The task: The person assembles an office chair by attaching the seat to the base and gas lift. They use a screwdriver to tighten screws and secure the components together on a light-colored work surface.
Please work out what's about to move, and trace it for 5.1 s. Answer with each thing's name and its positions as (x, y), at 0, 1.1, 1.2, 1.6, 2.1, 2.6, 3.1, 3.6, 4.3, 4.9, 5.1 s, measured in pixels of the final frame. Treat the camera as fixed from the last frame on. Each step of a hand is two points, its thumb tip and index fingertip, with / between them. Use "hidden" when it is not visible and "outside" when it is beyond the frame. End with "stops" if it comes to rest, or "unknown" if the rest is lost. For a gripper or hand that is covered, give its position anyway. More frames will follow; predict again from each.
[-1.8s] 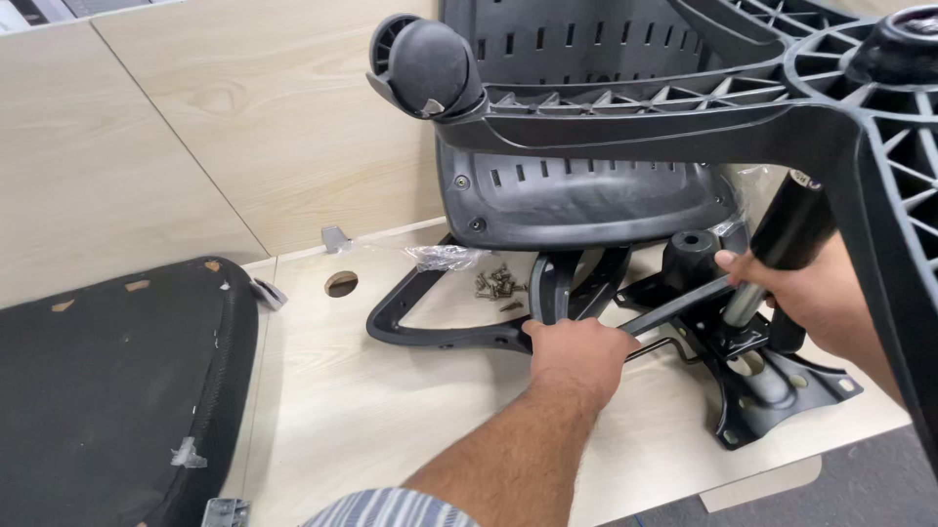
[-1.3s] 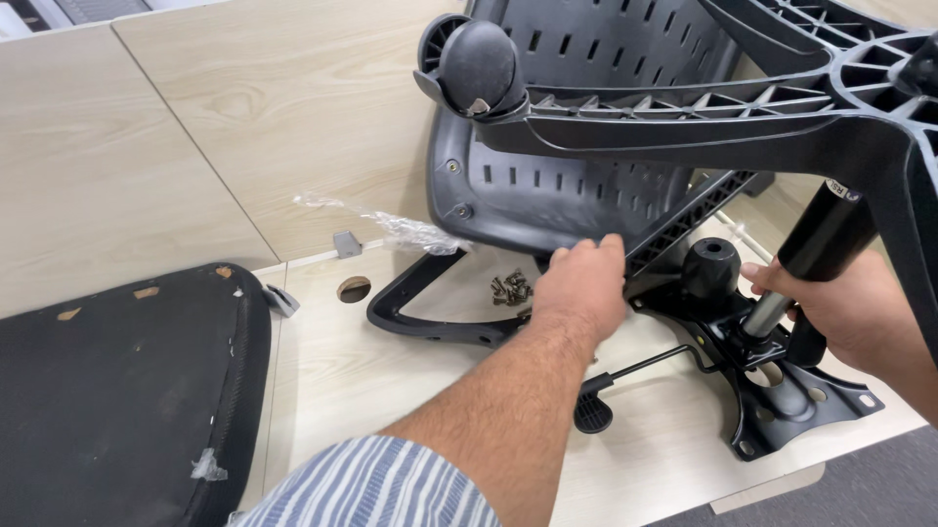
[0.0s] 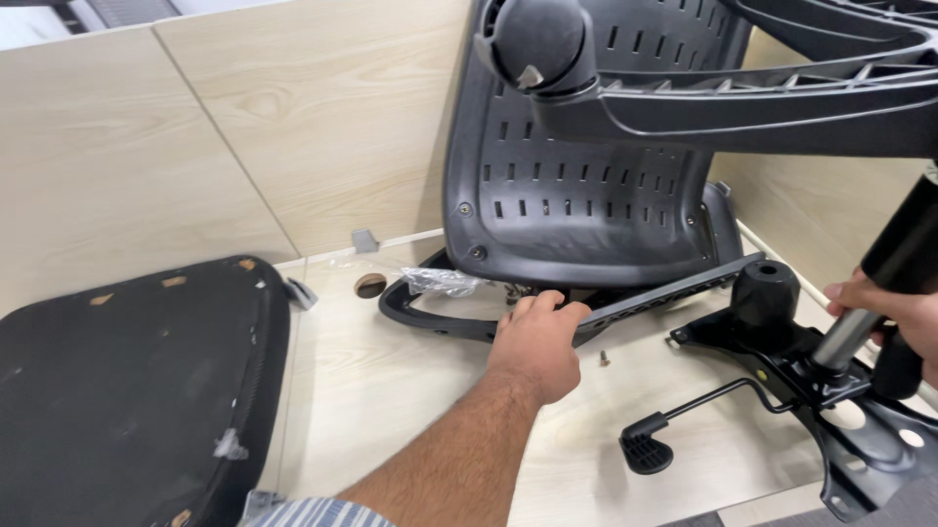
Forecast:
chair base with gas lift and seat mechanism: (906, 246) (526, 315) (423, 311) (54, 386) outside outside outside outside outside outside outside
black-handled screwdriver: (897, 363) (574, 296) (547, 291) (198, 365) outside (32, 322) outside (59, 462) (96, 377) (77, 444) (55, 452)
left hand: (559, 351)/(584, 305) outside/(202, 508) outside/(117, 517) outside outside outside outside outside outside outside outside
right hand: (832, 298)/(846, 302) (574, 223)/(589, 257) (477, 207)/(499, 221) (118, 302)/(127, 305) outside (1, 309)/outside outside (4, 438)/(47, 414) (71, 441)/(113, 378) (53, 423)/(92, 420) (13, 410)/(96, 347)

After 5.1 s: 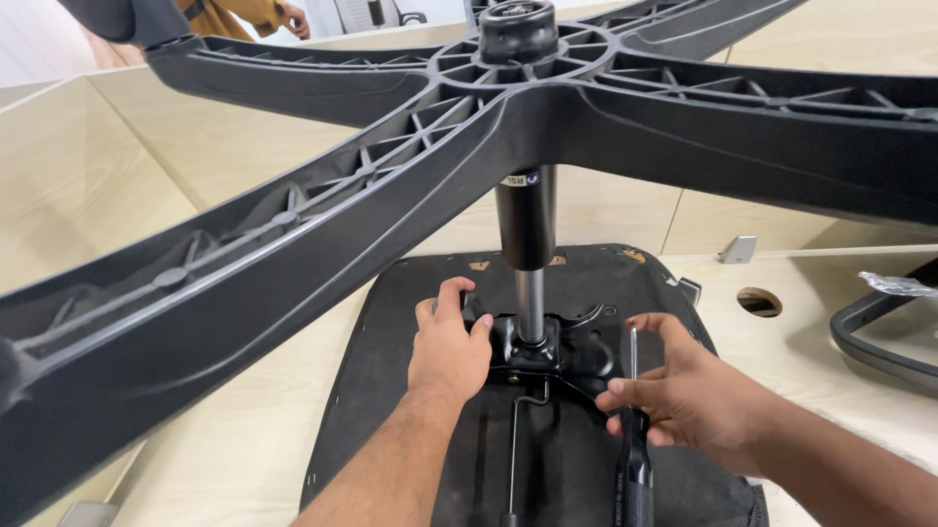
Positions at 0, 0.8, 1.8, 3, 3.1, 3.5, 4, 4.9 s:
chair base with gas lift and seat mechanism: (526, 217) (531, 219) (519, 220) (534, 210) (531, 207) stops
black-handled screwdriver: (635, 432) (691, 395) (742, 391) (566, 396) stops
left hand: (487, 320)/(470, 287) (484, 322)/(467, 287) (476, 319)/(458, 284) (500, 403)/(475, 380) (502, 410)/(481, 380) (484, 417)/(472, 378) (435, 446)/(432, 415) (467, 350)/(463, 312)
right hand: (617, 382)/(639, 335) (564, 402)/(570, 425) (608, 376)/(683, 395) (596, 422)/(612, 428) (596, 420)/(608, 425) (599, 430)/(612, 409) (589, 422)/(586, 387) (598, 420)/(581, 390)

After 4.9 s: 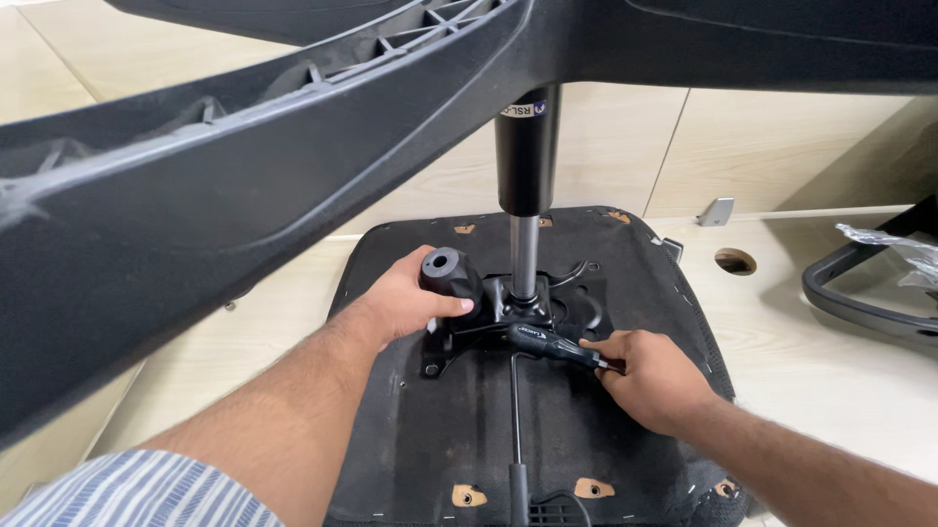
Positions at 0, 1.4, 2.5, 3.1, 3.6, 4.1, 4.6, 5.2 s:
chair base with gas lift and seat mechanism: (526, 154) (508, 158) (525, 156) (525, 145) (519, 144) (531, 149) (505, 160) (532, 168)
black-handled screwdriver: (569, 350) (564, 362) (634, 305) (725, 315) (747, 285) (687, 291) (605, 315) (608, 317)
left hand: (463, 311)/(456, 272) (432, 369)/(420, 311) (434, 389)/(367, 335) (417, 375)/(325, 332) (425, 371)/(328, 333) (422, 369)/(330, 329) (425, 359)/(353, 318) (430, 348)/(356, 317)
right hand: (598, 375)/(580, 347) (600, 389)/(597, 378) (629, 349)/(649, 366) (704, 347)/(747, 369) (700, 330)/(735, 348) (681, 332)/(714, 342) (606, 349)/(636, 356) (606, 349)/(655, 371)

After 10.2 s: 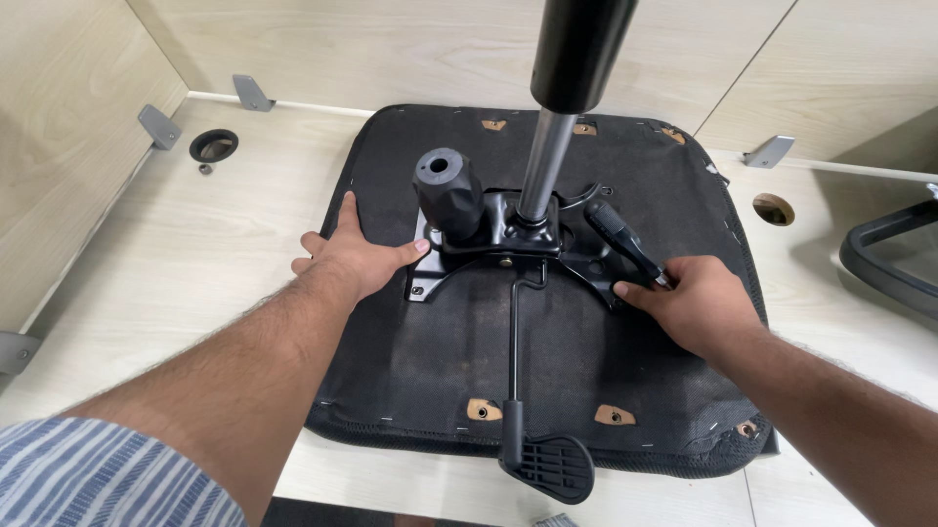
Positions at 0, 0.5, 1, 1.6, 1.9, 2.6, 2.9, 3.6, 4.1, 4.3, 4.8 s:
chair base with gas lift and seat mechanism: (579, 59) (587, 46) (584, 36) (583, 37) (582, 32) (554, 10) outside (591, 179) stops
black-handled screwdriver: (630, 246) (633, 247) (634, 245) (634, 246) (651, 231) (632, 230) (636, 236) (760, 258) (892, 323) outside outside
right hand: (618, 294)/(653, 317) (619, 293)/(659, 317) (621, 293)/(655, 316) (624, 294)/(657, 312) (633, 284)/(658, 301) (626, 270)/(645, 297) (644, 278)/(653, 301) (769, 309)/(769, 333) outside outside outside

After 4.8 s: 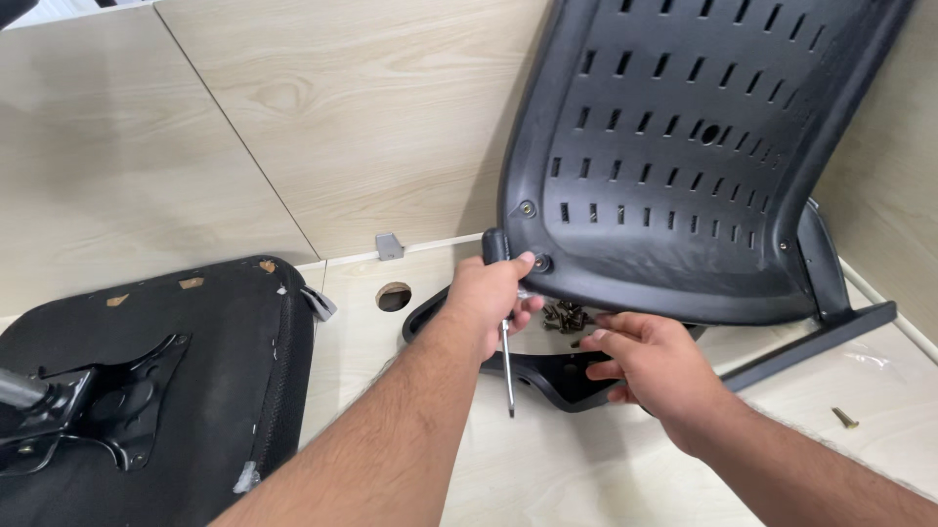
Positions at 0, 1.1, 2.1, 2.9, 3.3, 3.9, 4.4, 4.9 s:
black-handled screwdriver: (501, 305) (433, 295) (421, 323) (507, 264) (532, 249) (535, 204) (516, 198) (449, 298)
black slotted backrest: (682, 154) (661, 168) (661, 168) (699, 162) (734, 147) (691, 133) (689, 145) (682, 152)
black loop armrest with holes: (550, 359) (532, 331) (520, 351) (569, 384) stops
left hand: (528, 260)/(524, 272) (442, 324)/(441, 300) (445, 292)/(444, 304) (551, 229)/(551, 224) (578, 214)/(582, 212) (579, 185)/(565, 172) (552, 193)/(537, 182) (481, 281)/(477, 282)
right hand: (594, 329)/(587, 325) (588, 339)/(592, 341) (571, 371)/(561, 373) (717, 280)/(715, 329) (767, 252)/(756, 302) (716, 213)/(714, 251) (688, 222)/(697, 269) (693, 239)/(688, 278)

